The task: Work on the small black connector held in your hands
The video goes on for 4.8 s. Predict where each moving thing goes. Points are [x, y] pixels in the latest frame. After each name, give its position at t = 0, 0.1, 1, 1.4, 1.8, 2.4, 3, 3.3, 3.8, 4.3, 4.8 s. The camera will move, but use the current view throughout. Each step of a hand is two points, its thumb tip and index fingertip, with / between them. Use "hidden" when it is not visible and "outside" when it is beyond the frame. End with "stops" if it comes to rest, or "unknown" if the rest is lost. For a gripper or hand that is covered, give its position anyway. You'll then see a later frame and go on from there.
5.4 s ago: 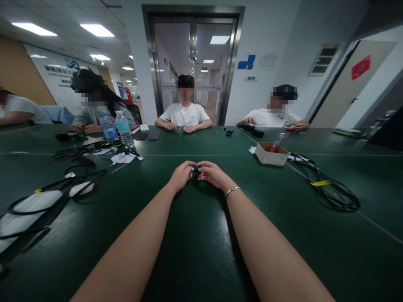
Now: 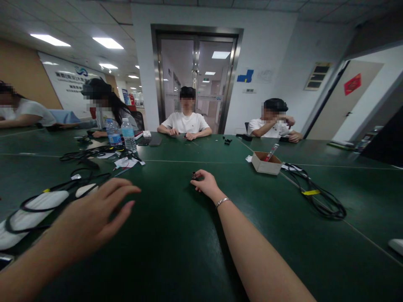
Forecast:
left hand: [145, 200]/[152, 189] [168, 190]/[172, 180] [191, 172]/[191, 174] [189, 173]/[191, 171] [189, 170]/[189, 175] [189, 170]/[189, 178] [187, 169]/[187, 183] stops
right hand: [191, 182]/[193, 178] [191, 182]/[193, 178] [196, 179]/[193, 174] [198, 175]/[197, 171] stops

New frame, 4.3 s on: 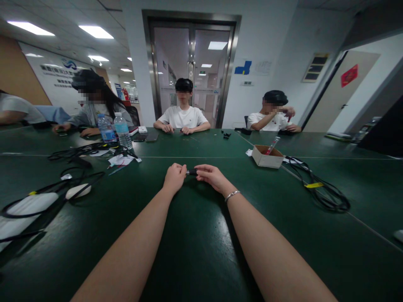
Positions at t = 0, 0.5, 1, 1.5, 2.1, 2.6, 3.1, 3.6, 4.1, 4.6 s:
left hand: [185, 165]/[185, 177] [187, 165]/[186, 176] [187, 167]/[188, 172] [188, 167]/[189, 168] [186, 167]/[188, 168] [187, 168]/[189, 168] stops

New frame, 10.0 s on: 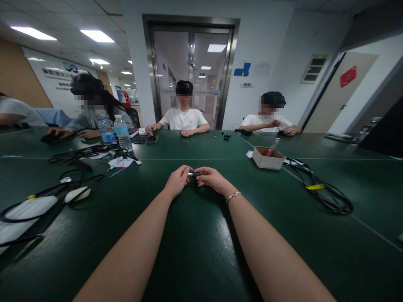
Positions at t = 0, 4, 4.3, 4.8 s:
small black connector: [194, 174] [193, 174] [187, 170] [189, 169]
left hand: [189, 169]/[193, 172] [198, 177]/[195, 175] [189, 168]/[186, 168] [190, 167]/[189, 168]
right hand: [196, 180]/[194, 172] [232, 219]/[221, 190] [192, 170]/[188, 171] [192, 169]/[192, 165]

